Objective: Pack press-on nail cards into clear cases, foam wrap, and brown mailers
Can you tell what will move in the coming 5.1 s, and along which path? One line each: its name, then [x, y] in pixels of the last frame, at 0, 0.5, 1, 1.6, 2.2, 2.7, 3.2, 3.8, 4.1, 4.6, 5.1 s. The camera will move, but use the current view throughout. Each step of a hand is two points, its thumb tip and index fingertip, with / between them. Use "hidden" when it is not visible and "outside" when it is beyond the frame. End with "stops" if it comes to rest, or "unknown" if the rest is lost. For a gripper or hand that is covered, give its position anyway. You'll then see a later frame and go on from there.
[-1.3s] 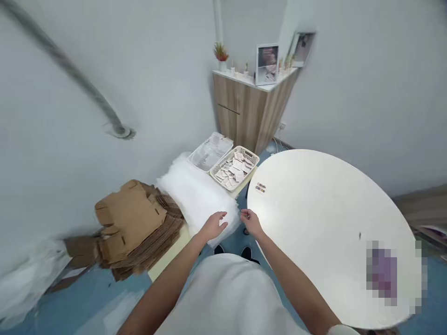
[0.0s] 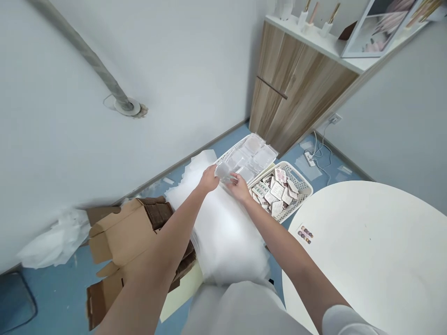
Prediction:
clear plastic hinged case: [224, 173] [223, 172] [235, 194] [302, 317] outside outside outside outside outside outside outside
left hand: [216, 178]/[218, 165] [216, 176]/[217, 165] [230, 195]/[225, 178] [302, 322]/[301, 289] outside outside outside outside outside outside outside
right hand: [227, 185]/[230, 174] [222, 184]/[227, 172] [244, 208]/[251, 200] outside/[326, 334] outside outside outside outside outside outside outside

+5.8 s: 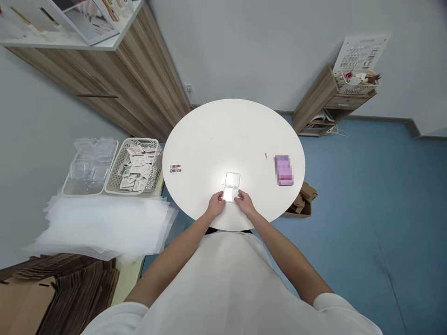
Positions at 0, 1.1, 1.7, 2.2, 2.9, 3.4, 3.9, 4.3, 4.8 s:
press-on nail card: [175, 168] [175, 168] [175, 169] [175, 170] [189, 179] [225, 197] [232, 191] stops
left hand: [224, 202]/[224, 193] [191, 193]/[192, 185] [173, 177]/[169, 163] [172, 176]/[173, 165] [184, 186]/[186, 171] [219, 204]/[222, 190] [227, 198]/[229, 185] [226, 200]/[228, 184] [224, 197]/[228, 193]
right hand: [236, 199]/[238, 190] [220, 193]/[224, 183] [184, 177]/[185, 165] [183, 176]/[183, 165] [195, 186]/[197, 172] [230, 206]/[232, 191] [237, 200]/[237, 186] [238, 200]/[237, 186] [240, 198]/[241, 186]

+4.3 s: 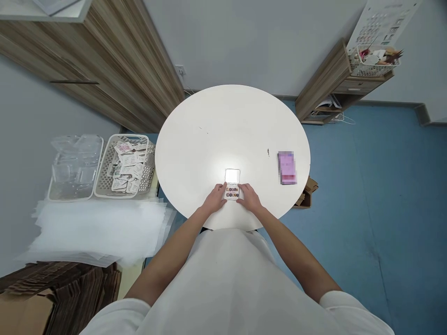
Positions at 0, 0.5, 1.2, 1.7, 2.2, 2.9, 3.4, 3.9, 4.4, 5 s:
clear plastic hinged case: [233, 183] [231, 185] [224, 195] [223, 201] [220, 205] [230, 200] [219, 198] [176, 182] [166, 165] [166, 163]
press-on nail card: [233, 193] [232, 192] [222, 204] [218, 209] [219, 207] [230, 204] [219, 198] [175, 183] [165, 165] [165, 164]
left hand: [226, 201]/[227, 183] [224, 198]/[227, 194] [214, 204]/[216, 196] [210, 208]/[213, 200] [211, 205]/[213, 198] [220, 205]/[222, 198] [213, 205]/[212, 198] [173, 190]/[171, 181] [163, 175]/[162, 167] [162, 175]/[158, 167]
right hand: [238, 201]/[237, 186] [241, 199]/[241, 185] [235, 200]/[235, 195] [232, 201]/[231, 194] [232, 204]/[231, 196] [238, 208]/[241, 199] [226, 204]/[230, 194] [180, 190]/[187, 180] [168, 175]/[172, 167] [169, 174]/[179, 164]

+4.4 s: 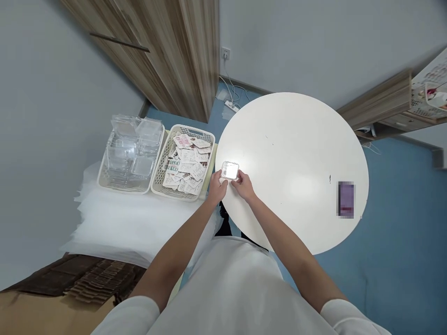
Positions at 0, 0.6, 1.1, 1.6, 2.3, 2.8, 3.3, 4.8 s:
white foam wrap sheet: hidden hidden hidden hidden hidden [166, 229] [167, 255] [276, 202]
left hand: [226, 180]/[222, 170] [225, 181]/[219, 170] [224, 223]/[220, 211] [205, 249]/[196, 239] [185, 257]/[172, 243] [182, 255]/[169, 241] unknown
right hand: [233, 182]/[235, 174] [233, 181]/[239, 171] [242, 213]/[241, 203] [216, 233]/[211, 218] [186, 220]/[176, 213] [160, 232]/[160, 223] [156, 282]/[152, 276] [304, 218]/[305, 216]

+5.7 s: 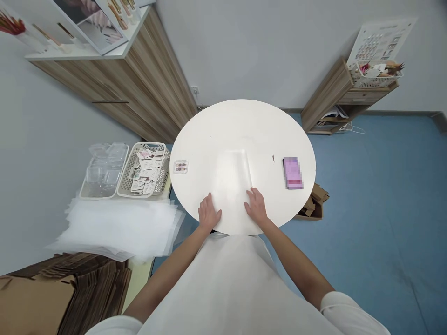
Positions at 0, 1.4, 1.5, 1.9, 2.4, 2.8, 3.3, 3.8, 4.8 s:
clear plastic hinged case: [181, 167] [181, 167] [181, 167] [194, 172] [233, 201] [233, 207] [231, 208] [230, 210] hidden
press-on nail card: [181, 167] [181, 167] [181, 167] [194, 174] [233, 202] [233, 208] [231, 208] [230, 210] hidden
left hand: [220, 210]/[212, 195] [178, 179]/[172, 171] [177, 178]/[174, 170] [188, 185]/[188, 175] [223, 215]/[227, 201] [224, 220]/[227, 209] [227, 222]/[230, 207] [225, 217]/[230, 208] [225, 201]/[226, 201]
right hand: [247, 203]/[247, 192] [191, 181]/[191, 169] [187, 180]/[188, 167] [200, 186]/[199, 174] [241, 213]/[237, 203] [238, 220]/[236, 209] [237, 219]/[235, 210] [236, 219]/[236, 212] [241, 200]/[238, 199]

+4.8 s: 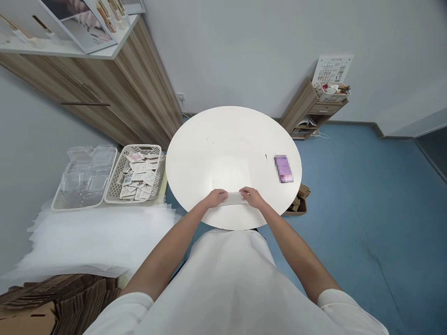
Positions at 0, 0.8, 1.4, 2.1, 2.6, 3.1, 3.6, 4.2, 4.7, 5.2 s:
white foam wrap sheet: [232, 184] [232, 188] [231, 187] [230, 192] [230, 191] [232, 192] [227, 191] [227, 191] [223, 193] [228, 189]
left hand: [228, 197]/[228, 198] [220, 198]/[220, 197] [228, 212]/[232, 200] [227, 206]/[228, 202] [217, 195]/[215, 190] [231, 214]/[236, 202] [231, 214]/[235, 200] [222, 213]/[216, 198] [215, 202]/[213, 202] [229, 207]/[232, 205]
right hand: [243, 195]/[240, 195] [246, 197]/[241, 194] [236, 213]/[235, 203] [236, 203]/[236, 203] [242, 194]/[240, 191] [245, 205]/[253, 197] [237, 197]/[237, 197] [233, 206]/[234, 193] [230, 207]/[231, 193] [233, 202]/[230, 194]

